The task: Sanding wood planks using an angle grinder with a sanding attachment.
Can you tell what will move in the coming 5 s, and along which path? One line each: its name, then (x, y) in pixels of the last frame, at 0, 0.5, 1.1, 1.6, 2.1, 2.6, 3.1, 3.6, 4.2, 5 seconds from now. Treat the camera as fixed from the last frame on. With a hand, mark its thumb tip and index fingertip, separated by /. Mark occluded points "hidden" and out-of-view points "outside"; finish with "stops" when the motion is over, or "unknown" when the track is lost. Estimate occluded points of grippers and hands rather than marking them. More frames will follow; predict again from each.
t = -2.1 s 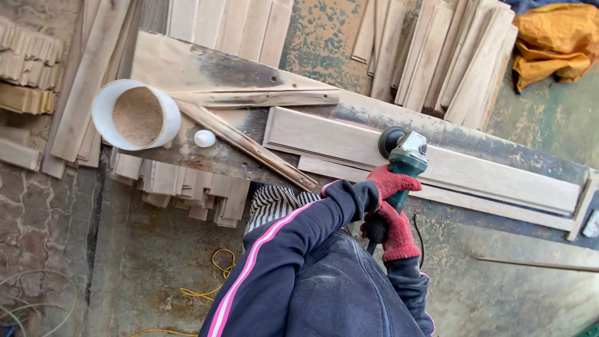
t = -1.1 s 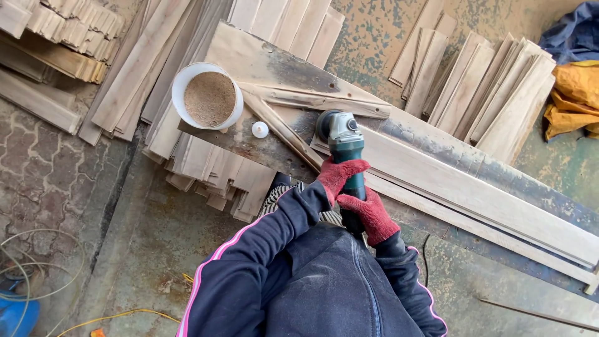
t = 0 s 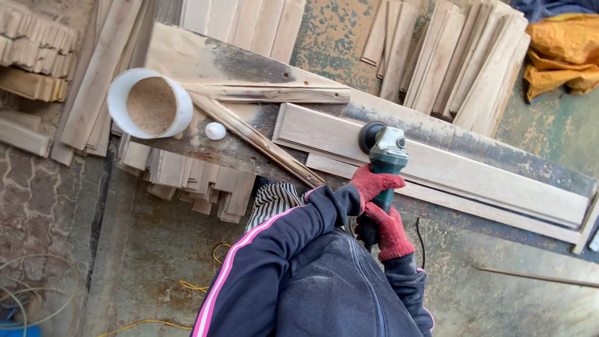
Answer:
teal angle grinder with sanding disc: (385, 169) (316, 150) (383, 167) (426, 198) (342, 172) (311, 168) (388, 187) (329, 165) (319, 160) (324, 161)
left hand: (401, 182)/(388, 169) (333, 152)/(323, 148) (399, 174)/(385, 164) (437, 210)/(423, 194) (357, 181)/(347, 173) (331, 174)/(322, 169) (401, 200)/(389, 185) (346, 171)/(337, 164) (338, 164)/(330, 162) (343, 165)/(333, 161)
right hand: (361, 207)/(366, 205) (302, 192)/(315, 190) (362, 206)/(369, 205) (401, 230)/(401, 230) (325, 216)/(334, 211) (299, 211)/(311, 208) (365, 220)/(367, 223) (315, 209)/(325, 203) (309, 204)/(320, 202) (313, 203)/(324, 203)

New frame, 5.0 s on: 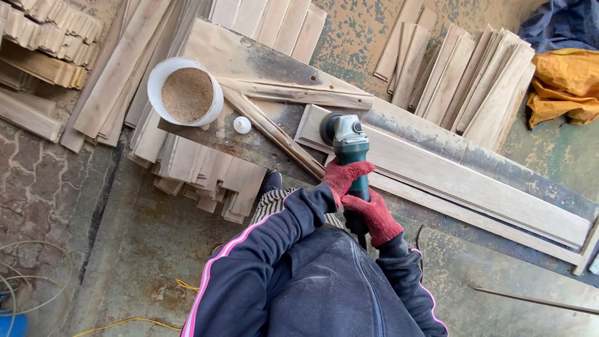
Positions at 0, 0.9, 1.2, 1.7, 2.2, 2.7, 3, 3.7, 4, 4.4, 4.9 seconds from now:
teal angle grinder with sanding disc: (352, 159) (413, 184) (433, 195) (365, 163) (407, 177) (426, 202) (368, 181) (381, 185) (364, 178) (334, 163) (433, 188)
left hand: (370, 165)/(359, 161) (426, 198)/(415, 185) (444, 208)/(428, 193) (386, 169)/(369, 161) (423, 189)/(406, 176) (434, 215)/(421, 199) (384, 189)/(373, 180) (394, 196)/(382, 187) (380, 186)/(367, 176) (350, 166)/(339, 162) (441, 199)/(423, 187)
right hand: (340, 199)/(350, 200) (393, 214)/(398, 217) (408, 222)/(409, 225) (346, 208)/(355, 205) (383, 215)/(388, 217) (401, 232)/(403, 234) (351, 219)/(359, 215) (356, 219)/(364, 219) (348, 217)/(356, 212) (326, 202)/(337, 196) (400, 218)/(404, 216)

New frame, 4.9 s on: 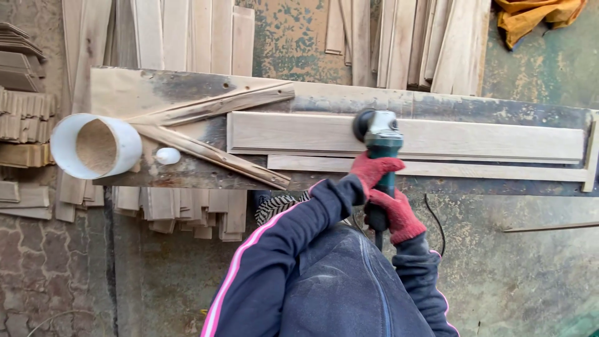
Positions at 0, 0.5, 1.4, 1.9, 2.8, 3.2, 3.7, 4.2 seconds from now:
teal angle grinder with sanding disc: (381, 156) (393, 162) (387, 167) (472, 175) (396, 162) (381, 161) (432, 170) (443, 170)
left hand: (394, 165)/(379, 157) (410, 172)/(395, 162) (403, 173)/(388, 163) (482, 182)/(461, 173) (412, 168)/(402, 164) (399, 166)/(387, 160) (441, 173)/(426, 166) (455, 173)/(436, 164)
right hand: (349, 199)/(358, 195) (371, 202)/(377, 201) (381, 203)/(385, 200) (467, 207)/(466, 208) (395, 197)/(397, 195) (382, 194)/(385, 190) (430, 206)/(431, 204) (442, 205)/(441, 205)

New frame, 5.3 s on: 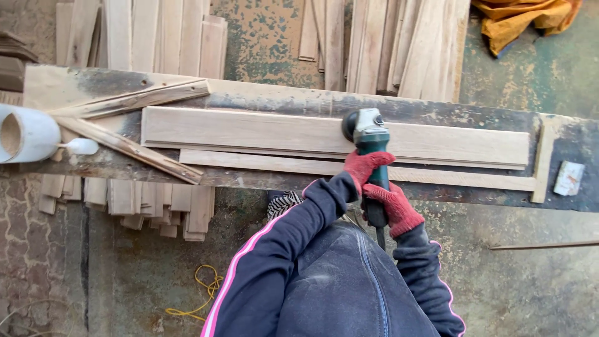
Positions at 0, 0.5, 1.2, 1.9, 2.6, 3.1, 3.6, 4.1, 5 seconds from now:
teal angle grinder with sanding disc: (373, 154) (398, 164) (317, 163) (345, 168) (316, 169) (324, 167) (372, 175) (271, 160) (342, 166)
left hand: (389, 158)/(377, 150) (413, 171)/(400, 162) (337, 165)/(327, 162) (370, 172)/(353, 169) (337, 172)/(327, 167) (342, 169)/(334, 165) (388, 179)/(372, 172) (294, 158)/(287, 156) (356, 172)/(347, 164)
right hand: (362, 188)/(367, 189) (379, 197)/(383, 196) (309, 197)/(319, 192) (343, 207)/(350, 200) (310, 208)/(319, 198) (315, 206)/(326, 198) (354, 211)/(362, 208) (268, 198)/(281, 192) (321, 203)/(330, 201)

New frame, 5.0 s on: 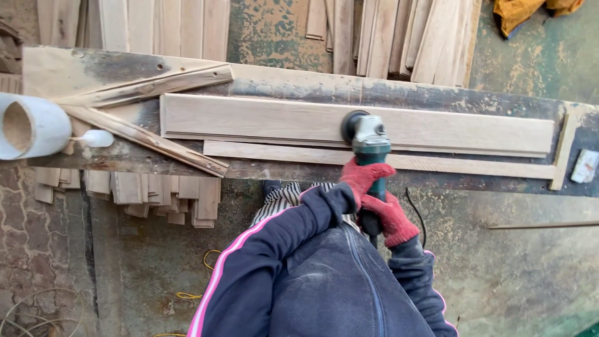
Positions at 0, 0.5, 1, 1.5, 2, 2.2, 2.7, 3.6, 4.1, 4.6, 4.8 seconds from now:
teal angle grinder with sanding disc: (371, 161) (322, 142) (428, 150) (356, 141) (311, 139) (355, 144) (341, 142) (464, 154) (419, 146) (378, 144) (428, 143)
left hand: (383, 166)/(370, 157) (341, 138)/(328, 140) (442, 158)/(420, 148) (361, 153)/(366, 144) (330, 137)/(318, 135) (371, 148)/(357, 139) (357, 148)/(353, 145) (477, 161)/(451, 151) (428, 148)/(411, 140) (396, 142)/(379, 143) (437, 147)/(419, 138)
right hand: (355, 201)/(362, 198) (325, 176)/(335, 173) (414, 185)/(416, 189) (348, 181)/(354, 181) (310, 177)/(320, 174) (342, 186)/(349, 184) (337, 179)/(345, 179) (460, 189)/(457, 191) (413, 186)/(415, 185) (383, 183)/(387, 180) (434, 180)/(437, 183)

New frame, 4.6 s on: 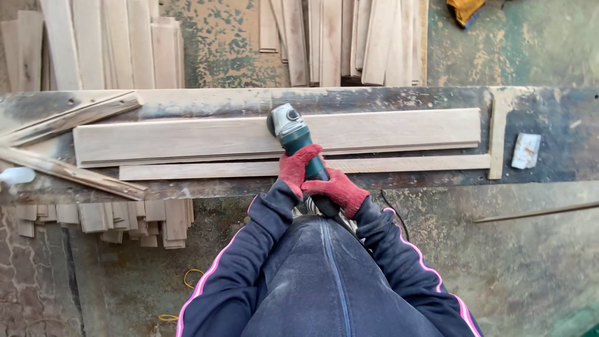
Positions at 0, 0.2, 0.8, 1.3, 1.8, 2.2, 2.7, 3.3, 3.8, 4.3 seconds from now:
teal angle grinder with sanding disc: (301, 148) (360, 143) (378, 147) (318, 149) (409, 147) (380, 146) (292, 149) (400, 142) (428, 157) (333, 160)
left hand: (320, 145)/(311, 146) (374, 147)/(361, 138) (393, 152)/(380, 145) (334, 149)/(323, 148) (421, 155)/(407, 145) (394, 152)/(380, 144) (310, 145)/(299, 146) (412, 144)/(395, 137) (434, 161)/(419, 153) (352, 161)/(338, 157)
right hand: (301, 185)/(311, 183) (359, 180)/(365, 184) (367, 186)/(373, 184) (314, 188)/(324, 183) (393, 182)/(396, 184) (369, 185)/(372, 185) (292, 190)/(302, 184) (398, 181)/(402, 182) (415, 195)/(416, 194) (332, 202)/(339, 196)

